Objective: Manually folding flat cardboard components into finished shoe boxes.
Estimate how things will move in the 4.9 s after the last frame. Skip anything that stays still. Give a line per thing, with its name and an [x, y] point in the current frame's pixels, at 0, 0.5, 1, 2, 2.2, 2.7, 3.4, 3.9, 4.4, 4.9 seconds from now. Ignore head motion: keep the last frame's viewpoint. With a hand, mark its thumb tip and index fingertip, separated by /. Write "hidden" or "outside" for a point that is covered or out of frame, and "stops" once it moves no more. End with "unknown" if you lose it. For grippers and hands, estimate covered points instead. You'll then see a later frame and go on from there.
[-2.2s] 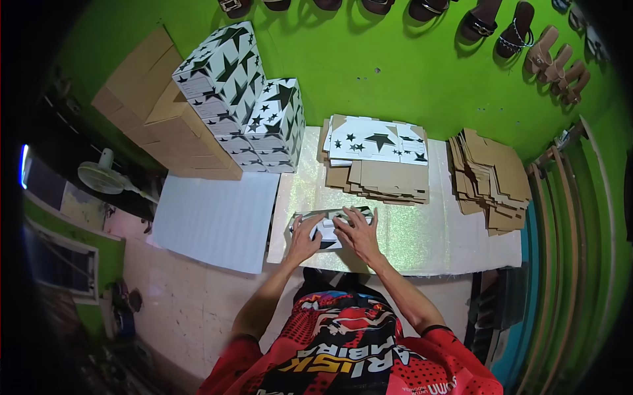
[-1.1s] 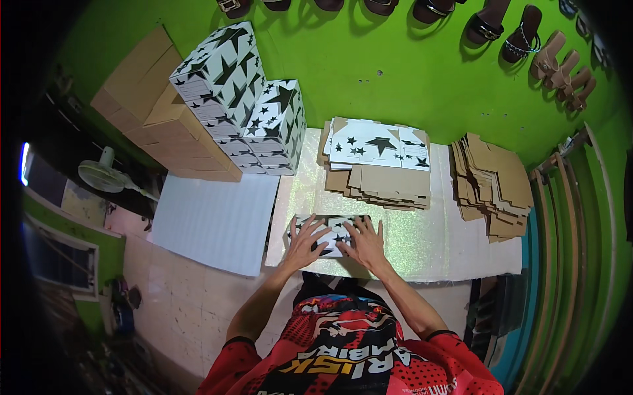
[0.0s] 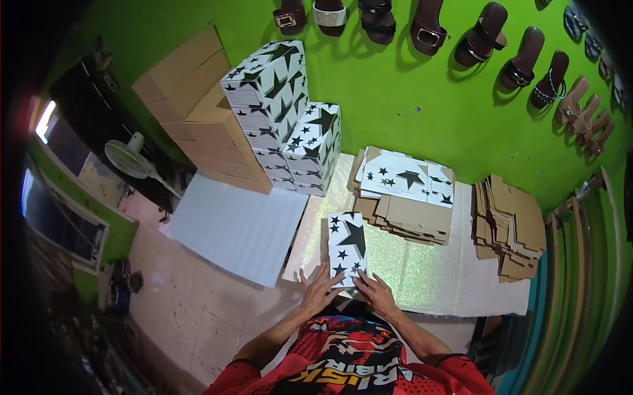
white shoe box with black stars: [347, 249] [323, 147] [308, 115] stops
white shoe box with black stars: [408, 192] [408, 192] [408, 192] [408, 192] [408, 192] [406, 191] [404, 217] [400, 228] [373, 253] [368, 270]
left hand: [342, 292]/[343, 272] [311, 203]/[315, 180] [301, 188]/[304, 154] [344, 223]/[354, 193] unknown
right hand: [360, 292]/[352, 278] [337, 204]/[329, 189] [315, 152]/[315, 134] [382, 205]/[396, 190] [394, 210]/[408, 194] [402, 206]/[407, 186] [395, 217]/[401, 190] [404, 222]/[406, 214] [391, 266]/[398, 261] [357, 294]/[359, 286]

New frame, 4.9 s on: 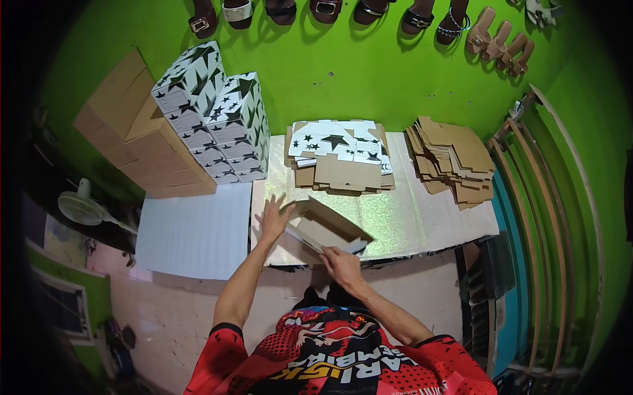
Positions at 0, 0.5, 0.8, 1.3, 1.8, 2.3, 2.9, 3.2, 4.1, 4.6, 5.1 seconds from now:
white shoe box with black stars: [326, 231] [318, 241] [321, 243] [329, 221] [328, 222] [325, 226] [324, 225] [329, 226] [327, 230] [326, 226] [328, 221]
left hand: [296, 208]/[283, 195] [310, 241]/[288, 230] [307, 250]/[297, 245] [304, 210]/[304, 197] [302, 212]/[294, 183] [290, 214]/[278, 194] [321, 240]/[312, 210] [312, 255]/[309, 212] [276, 247]/[264, 233] [297, 258]/[280, 235] [322, 244]/[317, 223]
right hand: [324, 257]/[324, 249] [317, 228]/[320, 218] [303, 212]/[301, 201] [363, 216]/[367, 215] [333, 221]/[329, 210] [325, 251]/[327, 208] [329, 253]/[329, 209] [345, 252]/[343, 210] [384, 240]/[388, 231] [361, 247]/[370, 226] [353, 224]/[369, 202]

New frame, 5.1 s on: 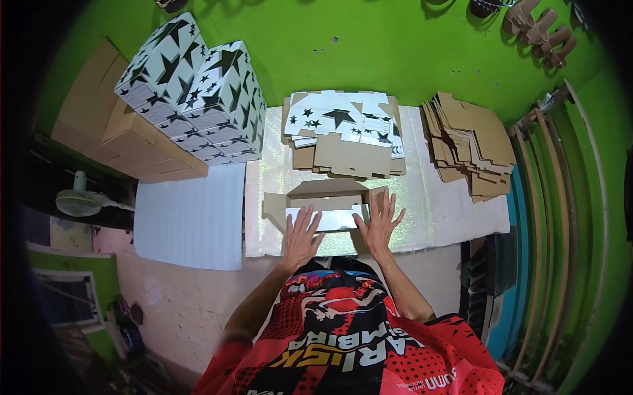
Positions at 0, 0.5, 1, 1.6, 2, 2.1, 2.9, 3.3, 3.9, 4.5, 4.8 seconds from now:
left hand: [321, 234]/[315, 211] [327, 237]/[326, 214] [327, 238]/[328, 215] [302, 233]/[275, 215] [313, 237]/[301, 209] [314, 237]/[303, 208] [305, 235]/[302, 203] [308, 235]/[302, 203] [297, 236]/[289, 183] [296, 237]/[300, 198] [299, 235]/[304, 205]
right hand: [355, 215]/[374, 191] [349, 227]/[361, 206] [346, 229]/[355, 209] [342, 232]/[350, 206] [341, 232]/[346, 208] [341, 233]/[346, 208] [323, 232]/[331, 205] [324, 232]/[333, 203] [351, 232]/[356, 181] [349, 214]/[355, 196] [350, 214]/[355, 210]

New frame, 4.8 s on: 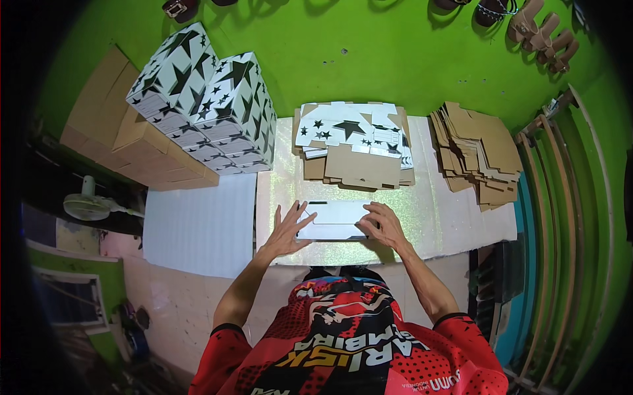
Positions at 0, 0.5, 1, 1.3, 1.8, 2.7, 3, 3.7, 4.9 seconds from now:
white shoe box with black stars: [334, 220] [333, 220] [331, 220] [327, 220] [329, 218] [322, 225] [315, 224] [317, 230] [320, 226]
left hand: [310, 245]/[315, 215] [311, 242]/[317, 218] [314, 244]/[324, 226] [324, 249]/[320, 220] [307, 248]/[306, 198] [279, 242]/[271, 228] [284, 264]/[275, 249] [283, 249]/[279, 239] [289, 253]/[271, 231]
right hand: [360, 224]/[365, 220] [342, 221]/[351, 199] [342, 219]/[350, 200] [335, 213]/[345, 193] [353, 244]/[345, 202] [366, 230]/[372, 219] [365, 247]/[367, 237] [357, 236]/[361, 230] [359, 242]/[366, 229]

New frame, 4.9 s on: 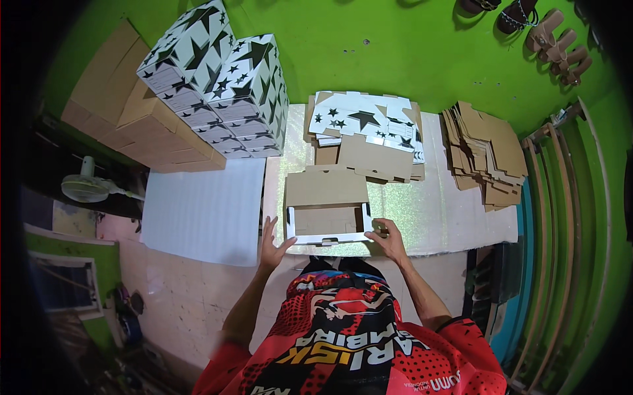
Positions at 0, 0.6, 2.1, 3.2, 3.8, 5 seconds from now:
white shoe box with black stars: [328, 215] [316, 217] [319, 221] [319, 220] [318, 217] [319, 213]
left hand: [295, 241]/[277, 218] [284, 247]/[274, 211] [304, 244]/[305, 224] [311, 258]/[321, 242] [298, 238]/[301, 226] [308, 227]/[310, 221]
right hand: [367, 234]/[374, 221] [356, 215]/[355, 199] [337, 242]/[336, 222] [337, 242]/[335, 224] [345, 238]/[338, 223] [324, 235]/[327, 222]

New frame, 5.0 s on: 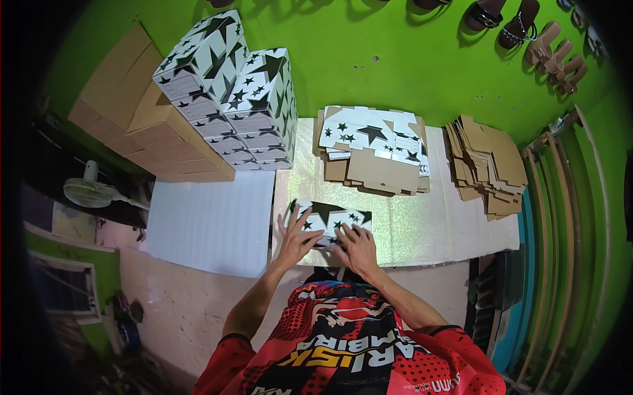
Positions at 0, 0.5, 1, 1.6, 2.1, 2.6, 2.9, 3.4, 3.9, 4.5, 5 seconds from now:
white shoe box with black stars: [330, 224] [319, 222] [323, 219] [322, 225] [323, 223] [326, 212] [328, 171] [256, 63] [258, 59] [247, 66] [247, 66]
left hand: [319, 239]/[322, 232] [327, 249]/[306, 223] [326, 240]/[306, 216] [342, 268]/[324, 235] [328, 270]/[317, 238] [318, 258]/[319, 242] [310, 233]/[313, 215] [238, 124]/[220, 95] [264, 152]/[255, 111] [290, 173]/[288, 139] [329, 182]/[321, 157]
right hand: [335, 246]/[338, 233] [340, 270]/[336, 240] [313, 213]/[316, 189] [304, 205]/[309, 182] [321, 227]/[326, 196] [344, 262]/[333, 246] [343, 235]/[332, 222] [267, 112]/[254, 90] [265, 97]/[252, 77] [281, 122]/[288, 91] [376, 177]/[388, 161]

